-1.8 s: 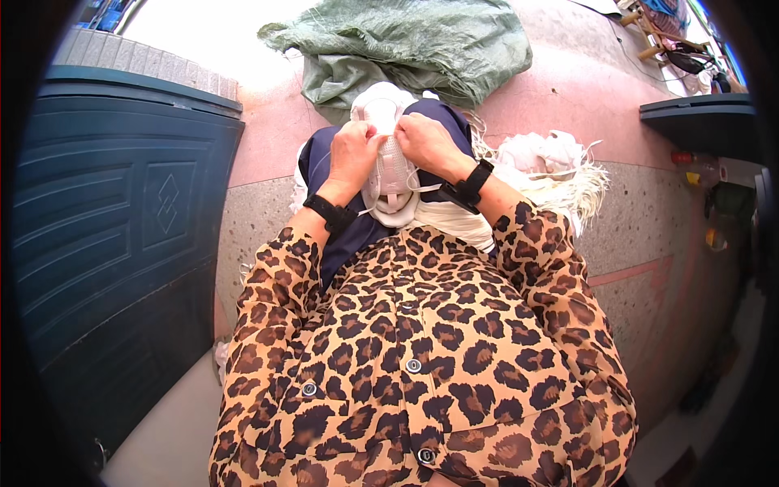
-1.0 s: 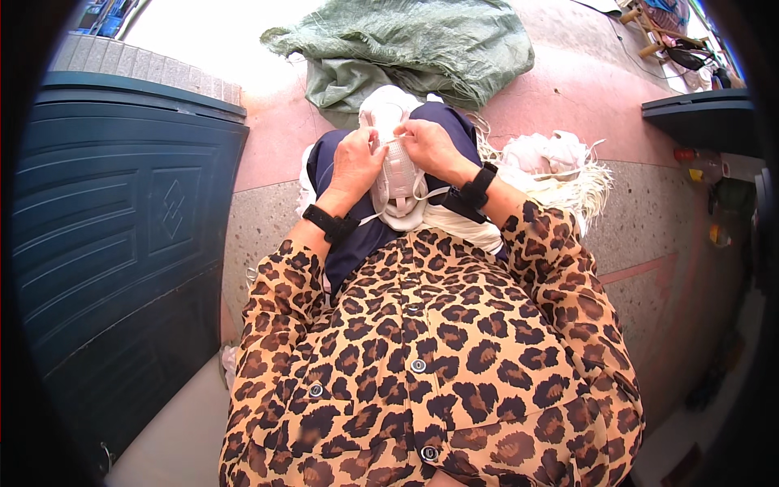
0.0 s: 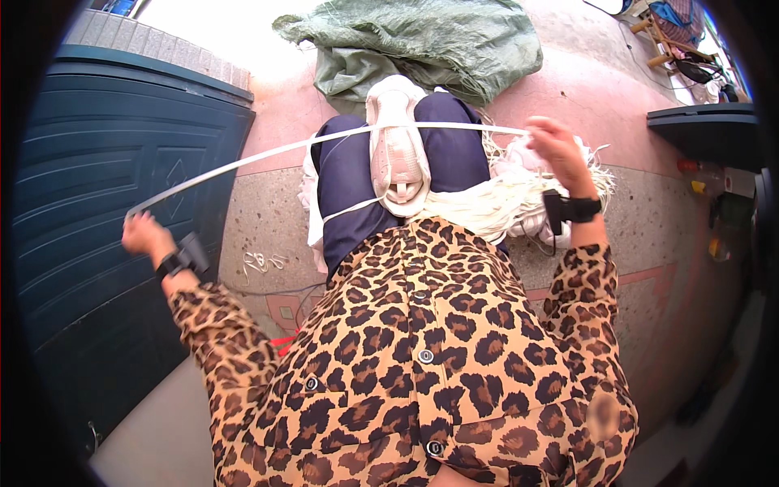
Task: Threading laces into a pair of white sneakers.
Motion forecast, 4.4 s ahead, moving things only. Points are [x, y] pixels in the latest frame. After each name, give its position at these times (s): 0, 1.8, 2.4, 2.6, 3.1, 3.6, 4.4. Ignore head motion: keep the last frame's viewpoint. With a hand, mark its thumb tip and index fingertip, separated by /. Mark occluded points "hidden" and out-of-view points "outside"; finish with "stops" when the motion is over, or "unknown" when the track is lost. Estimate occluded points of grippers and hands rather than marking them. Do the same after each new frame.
left hand: [132, 217]/[134, 210] [381, 129]/[375, 130] [380, 149]/[378, 138] [377, 149]/[381, 136] [379, 143]/[382, 127] [380, 144]/[387, 129] [401, 140]/[401, 134]
right hand: [533, 131]/[526, 121] [417, 131]/[418, 131] [421, 132]/[419, 129] [422, 133]/[417, 129] [416, 136]/[414, 133] [393, 138]/[399, 137] [412, 137]/[415, 139]

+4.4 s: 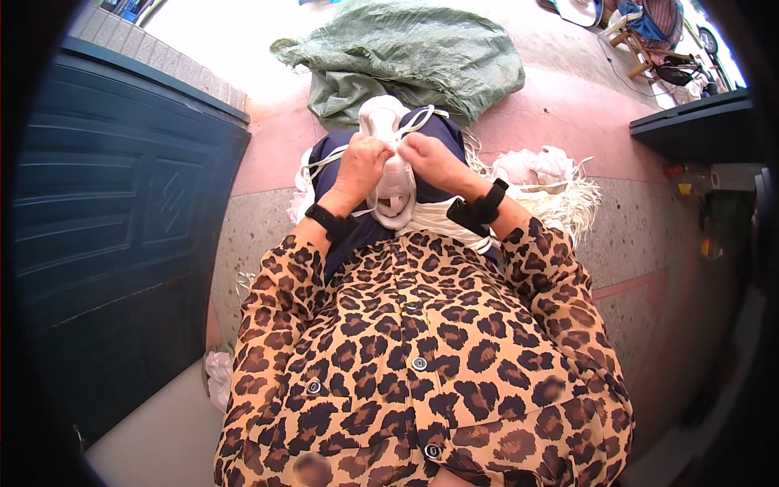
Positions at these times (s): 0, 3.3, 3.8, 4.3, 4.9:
white sneaker: [389, 168] [392, 162] [389, 161] [385, 143] [391, 176]
flat white shoelace: [396, 140] hidden hidden [432, 164] [403, 157]
left hand: [391, 154]/[391, 148] [385, 125]/[378, 110] [378, 121]/[380, 117] [407, 178]/[410, 178] [395, 147]/[401, 142]

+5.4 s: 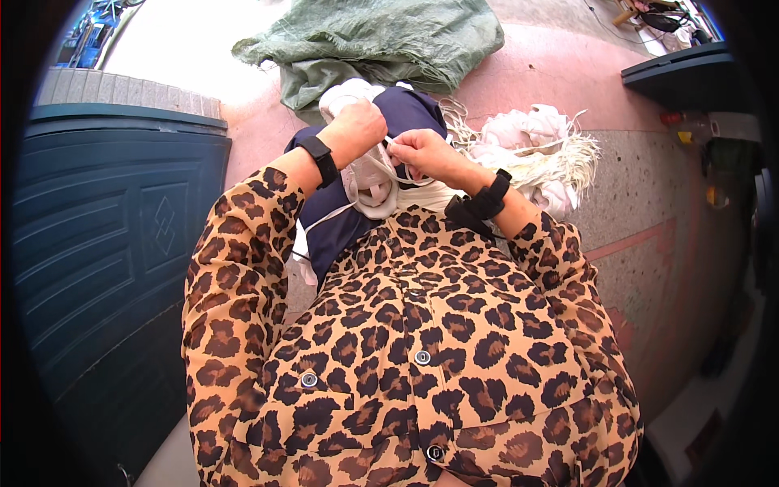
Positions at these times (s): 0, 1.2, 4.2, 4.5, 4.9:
white sneaker: [368, 164] [365, 152] stops
flat white shoelace: [388, 141] [381, 140] [350, 110] [337, 137] [359, 132]
left hand: [368, 130]/[365, 126] [353, 103]/[349, 108] [349, 84]/[364, 84] [119, 212]/[120, 227] [236, 151]/[245, 162]
right hand: [390, 149]/[393, 163] [417, 165]/[415, 164] unknown

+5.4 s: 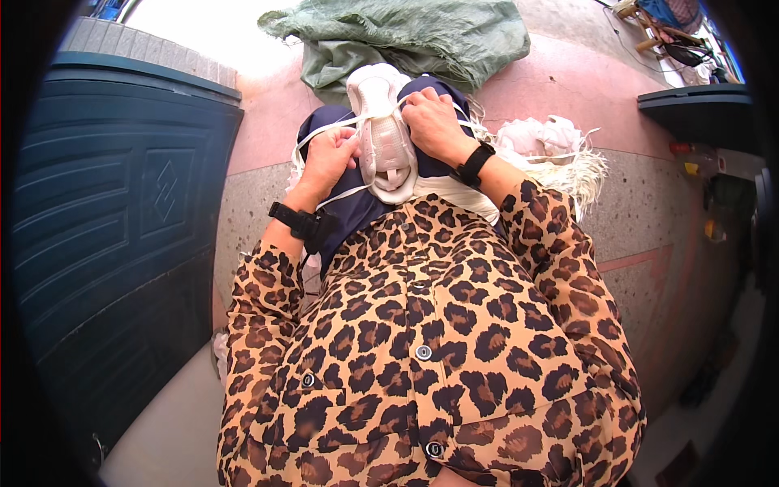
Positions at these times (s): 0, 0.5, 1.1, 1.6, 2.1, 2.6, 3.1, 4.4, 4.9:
flat white shoelace: [381, 117] [380, 117] [379, 116] [385, 115] [391, 104] [404, 104] [397, 117] [372, 115] [396, 111]
left hand: [358, 137]/[362, 136] [359, 134]/[354, 138] [382, 146]/[365, 140] [372, 131]/[367, 120] [386, 105]/[382, 104] [406, 97]/[405, 88] [349, 99]/[348, 82] [348, 110]/[352, 106] [385, 105]/[386, 96]
right hand: [413, 121]/[412, 120] [405, 118]/[409, 113] [408, 132]/[418, 124] [413, 125]/[409, 118] [406, 125]/[403, 123] [463, 36]/[441, 32] unknown

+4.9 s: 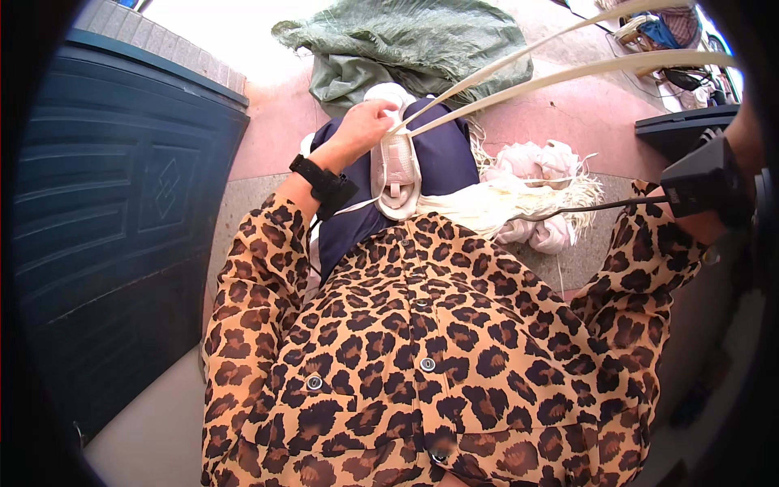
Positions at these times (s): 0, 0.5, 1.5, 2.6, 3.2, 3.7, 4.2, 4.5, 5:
flat white shoelace: [403, 129] [395, 134] [392, 142] [390, 139] [404, 139] [403, 123] [417, 140] [391, 136] [381, 135]
left hand: [392, 123]/[394, 115] [269, 92]/[281, 98] [369, 154]/[368, 152] [385, 169]/[372, 164] [392, 144]/[386, 140] [401, 122]/[396, 121] [369, 123]/[372, 110] [366, 135]/[366, 113] [370, 128]/[364, 112]

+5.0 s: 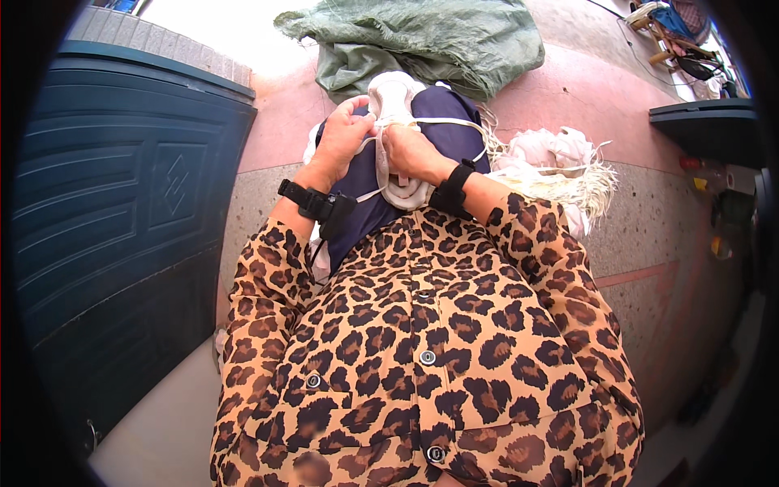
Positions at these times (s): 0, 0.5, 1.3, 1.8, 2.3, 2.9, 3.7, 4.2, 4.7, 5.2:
flat white shoelace: [387, 124] [393, 127] [415, 138] [395, 133] [394, 135] [397, 136] [395, 128] [387, 135] [395, 130] [392, 128]
left hand: [374, 117]/[368, 101] [373, 121]/[369, 107] [397, 134]/[400, 136] [290, 90]/[299, 108] [261, 116]/[268, 116] [386, 145]/[384, 147] [391, 136]/[394, 141] [379, 133]/[382, 141] [385, 141]/[382, 143] [404, 145]/[397, 142]
right hand: [390, 154]/[385, 150] [416, 165]/[417, 163] [738, 153]/[732, 181] [531, 94]/[522, 88] [420, 144]/[420, 143] [406, 141]/[404, 142] [409, 132]/[406, 121] [393, 141]/[392, 131] [409, 122]/[410, 122] [400, 130]/[400, 126]

